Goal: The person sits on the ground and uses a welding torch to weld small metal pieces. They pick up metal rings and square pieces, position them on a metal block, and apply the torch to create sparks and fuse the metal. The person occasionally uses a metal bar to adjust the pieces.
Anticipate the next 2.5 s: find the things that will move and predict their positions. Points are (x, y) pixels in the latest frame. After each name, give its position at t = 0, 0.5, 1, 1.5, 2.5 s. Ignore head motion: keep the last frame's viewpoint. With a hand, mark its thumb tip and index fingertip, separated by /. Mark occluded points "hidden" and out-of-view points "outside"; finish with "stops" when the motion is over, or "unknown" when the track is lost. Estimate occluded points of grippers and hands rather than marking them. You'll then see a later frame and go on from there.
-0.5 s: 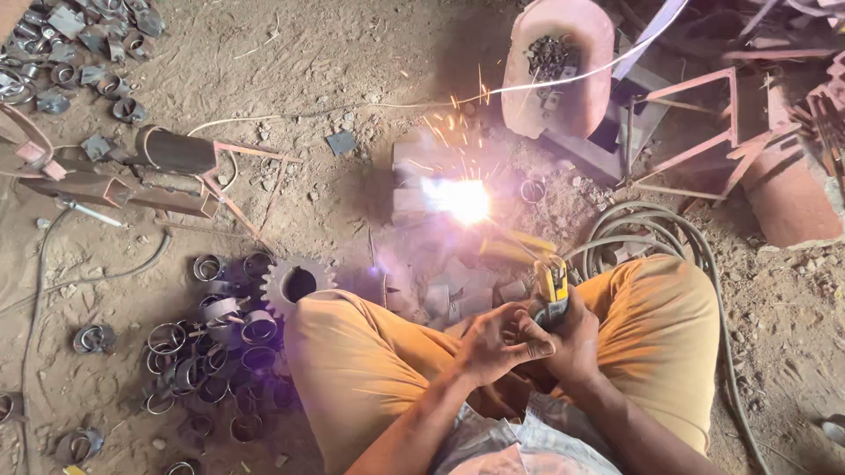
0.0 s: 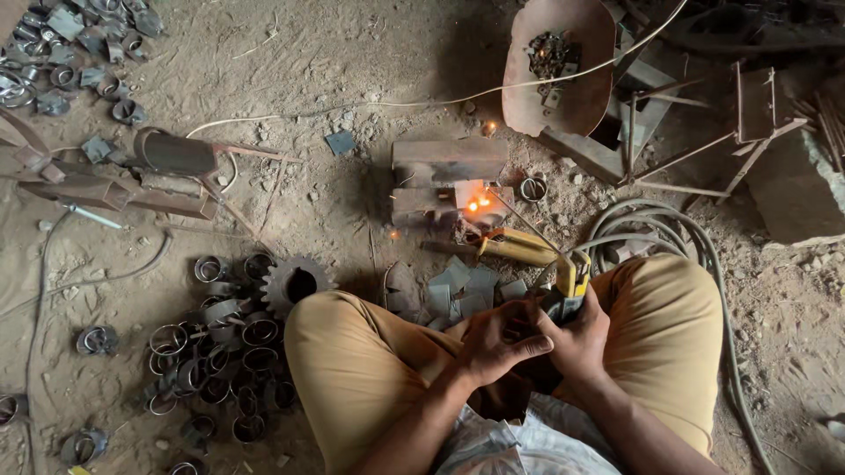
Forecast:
yellow and black welding electrode holder: (570, 282) (590, 261) (628, 248) (644, 247) (636, 246)
left hand: (546, 345)/(538, 319) (527, 313)/(527, 304) (482, 290)/(485, 294) (441, 254)/(439, 249) (446, 204)/(439, 187)
right hand: (532, 304)/(554, 288) (550, 281)/(569, 271) (585, 265)/(599, 263) (603, 257)/(612, 257) (596, 256)/(606, 256)

